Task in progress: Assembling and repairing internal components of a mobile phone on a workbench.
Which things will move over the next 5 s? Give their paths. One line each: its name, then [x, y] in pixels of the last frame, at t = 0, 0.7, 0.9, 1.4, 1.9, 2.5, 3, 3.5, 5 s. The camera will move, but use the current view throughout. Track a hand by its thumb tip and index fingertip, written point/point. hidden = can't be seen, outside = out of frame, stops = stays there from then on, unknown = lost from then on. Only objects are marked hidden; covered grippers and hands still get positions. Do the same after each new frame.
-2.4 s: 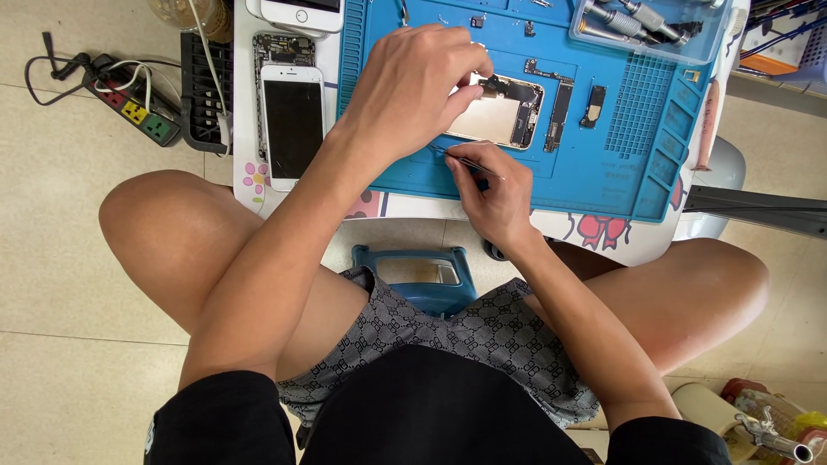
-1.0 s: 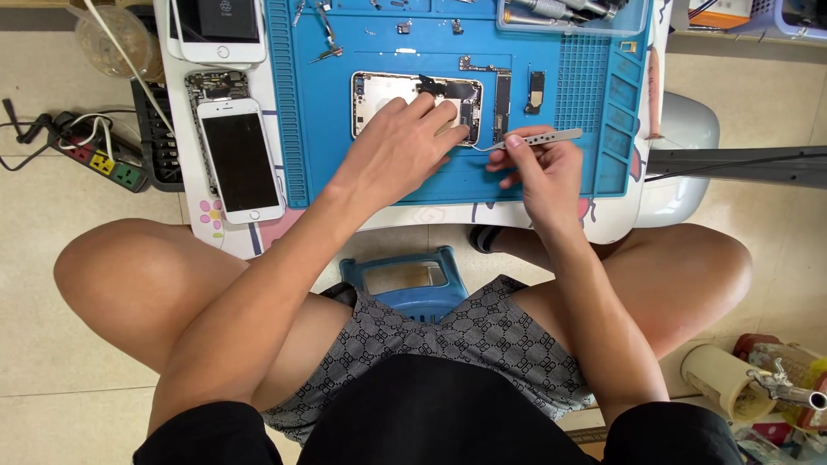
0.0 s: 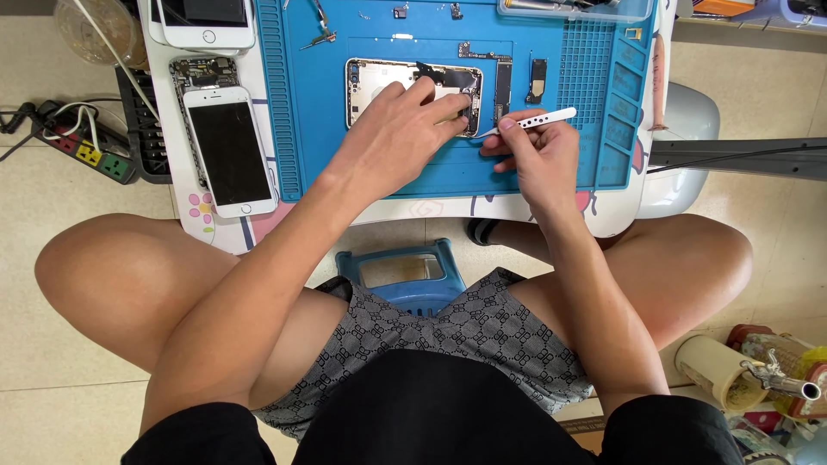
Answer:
metal tweezers: [530, 123] [530, 123] [528, 122] [527, 122] [573, 115] [561, 159] stops
silver precision screwdriver: outside outside outside outside outside outside outside outside [571, 69]
right hand: [503, 122]/[501, 121] [506, 123]/[503, 122] [504, 125]/[502, 122] [504, 122]/[501, 121] [546, 112]/[551, 104] [574, 158]/[563, 146] [620, 9]/outside outside [570, 81]/[564, 74]

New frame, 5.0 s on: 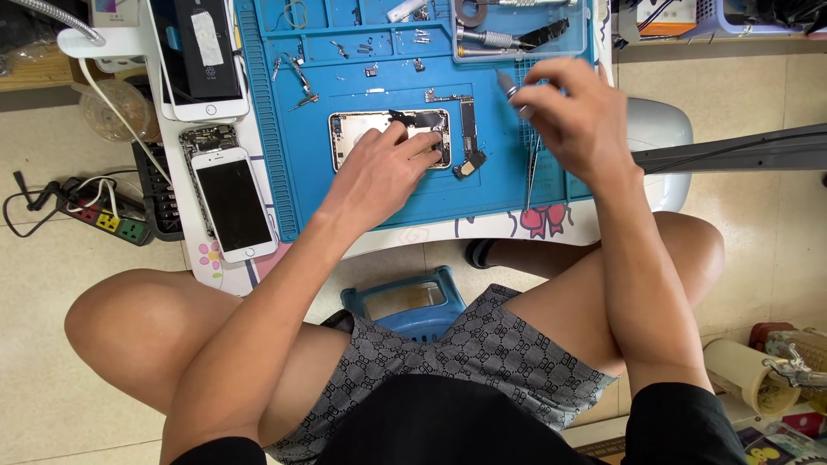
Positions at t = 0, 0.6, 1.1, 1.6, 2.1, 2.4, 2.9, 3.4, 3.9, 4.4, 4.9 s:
silver precision screwdriver: [516, 97] [509, 150] [501, 143] [584, 107] [559, 101] [550, 102] [519, 92] [527, 103] [517, 129] [498, 163] [487, 161]
small black speaker module: [469, 164] [467, 162] [468, 163] [524, 117] [518, 111] [506, 107] [490, 119] [492, 124] [498, 140] [473, 163] [471, 167]
right hand: [523, 105]/[514, 101] [482, 163]/[495, 146] [477, 166]/[487, 154] [534, 120]/[549, 104] [527, 103]/[528, 96] [517, 116]/[514, 102] [500, 103]/[496, 91] [506, 115]/[502, 109] [513, 143]/[504, 128] [492, 173]/[482, 165] [484, 172]/[480, 164]

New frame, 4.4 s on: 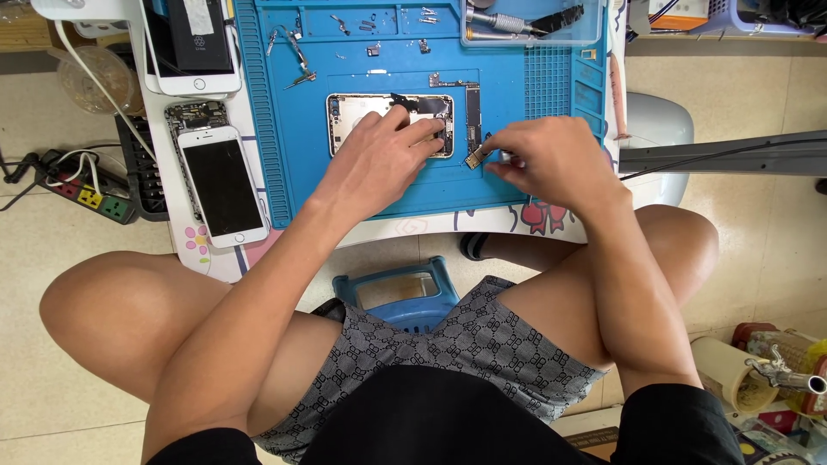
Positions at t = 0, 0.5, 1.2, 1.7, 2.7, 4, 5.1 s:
silver precision screwdriver: [507, 155] [494, 152] [516, 149] [563, 94] [533, 81] [475, 75] [472, 73]
small black speaker module: [479, 154] [479, 158] [499, 161] [512, 103] [507, 106] [492, 117] [492, 117]
right hand: [499, 165]/[489, 156] [490, 163]/[486, 154] [505, 171]/[500, 155] [516, 127]/[527, 103] [520, 90]/[516, 79] [485, 70]/[493, 65] [484, 79]/[492, 58]

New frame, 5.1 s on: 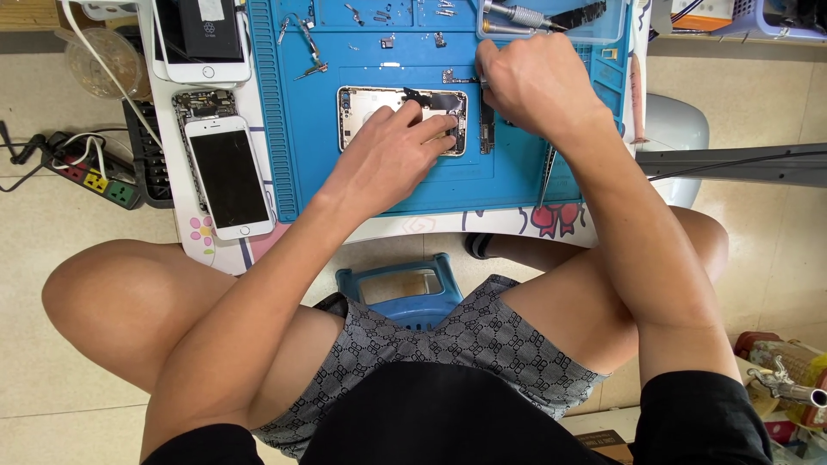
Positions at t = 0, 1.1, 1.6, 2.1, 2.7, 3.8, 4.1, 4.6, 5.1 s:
silver precision screwdriver: [482, 71] [491, 71] [525, 85] [517, 84] [622, 106] [507, 133] [500, 135] [492, 138] [491, 139]
right hand: [494, 77]/[503, 56] [493, 66]/[503, 57] [533, 97]/[534, 82] [525, 88]/[520, 76] [592, 91]/[582, 77] [472, 143]/[480, 129] [468, 145]/[472, 133] stops

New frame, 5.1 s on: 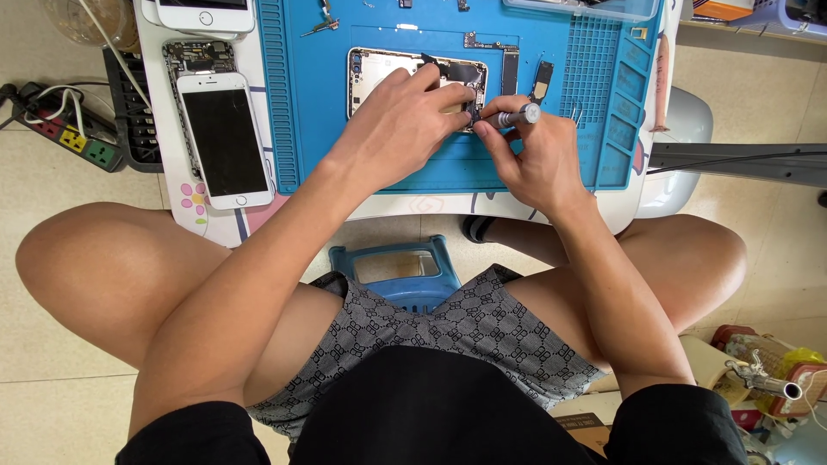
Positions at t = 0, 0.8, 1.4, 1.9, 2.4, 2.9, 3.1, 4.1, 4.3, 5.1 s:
silver precision screwdriver: [513, 118] [493, 121] [479, 111] [476, 114] [483, 106] [476, 111] [476, 113] [596, 28] outside outside
right hand: [481, 126]/[487, 111] [472, 120]/[493, 95] [490, 112]/[474, 94] [473, 107]/[481, 106] [495, 108]/[482, 87] [488, 106]/[478, 97] [485, 107]/[477, 98] [608, 32]/[616, 18] outside [544, 70]/[566, 39]

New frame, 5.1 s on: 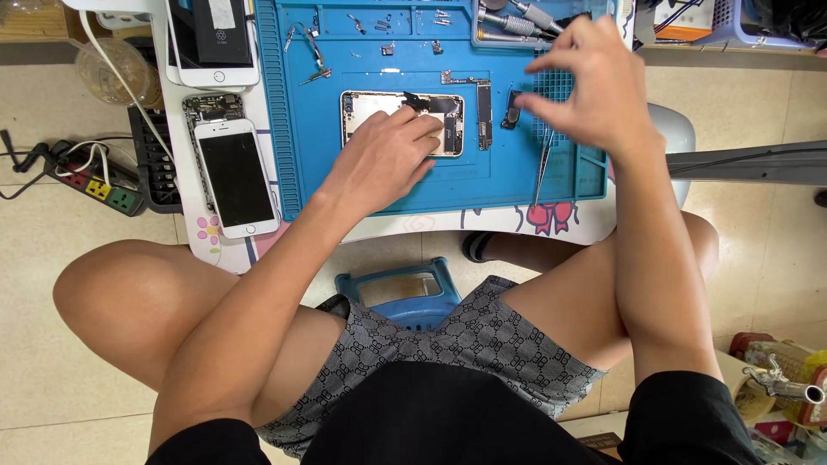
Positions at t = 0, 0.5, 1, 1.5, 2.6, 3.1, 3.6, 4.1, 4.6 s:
left hand: [427, 160]/[431, 145] [428, 159]/[432, 144] [449, 157]/[432, 145] [447, 158]/[431, 144] [446, 158]/[429, 142] [446, 158]/[431, 141] [445, 157]/[429, 144] [447, 157]/[429, 143] [436, 160]/[426, 145]
right hand: [517, 99]/[534, 71] [509, 123]/[525, 82] [517, 94]/[516, 84] [505, 90]/[503, 84] [510, 103]/[510, 101] [524, 120]/[511, 74] [518, 115]/[523, 78] [520, 115]/[521, 71] [561, 122]/[567, 119]

